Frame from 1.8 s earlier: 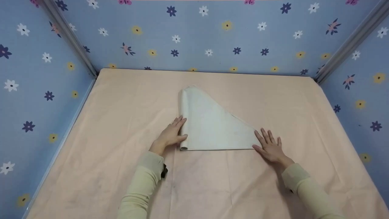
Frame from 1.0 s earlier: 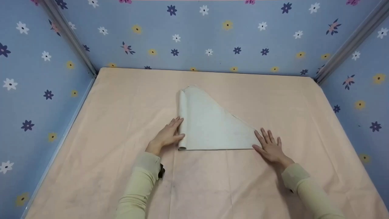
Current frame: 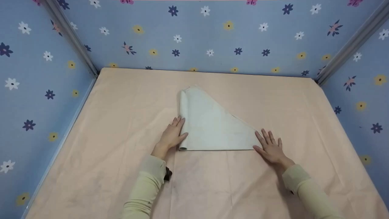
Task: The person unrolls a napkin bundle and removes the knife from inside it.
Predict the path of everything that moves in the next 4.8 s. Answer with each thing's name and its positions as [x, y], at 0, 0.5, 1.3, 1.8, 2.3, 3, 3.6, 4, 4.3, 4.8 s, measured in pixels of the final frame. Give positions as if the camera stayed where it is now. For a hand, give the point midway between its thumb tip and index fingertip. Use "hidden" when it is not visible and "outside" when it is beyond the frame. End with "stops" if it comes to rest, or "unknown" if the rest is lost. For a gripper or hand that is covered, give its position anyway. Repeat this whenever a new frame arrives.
left hand: [182, 123] [187, 123] [188, 125] [186, 125] [184, 126] [182, 125] [177, 124] [174, 124] [173, 124] [169, 125]

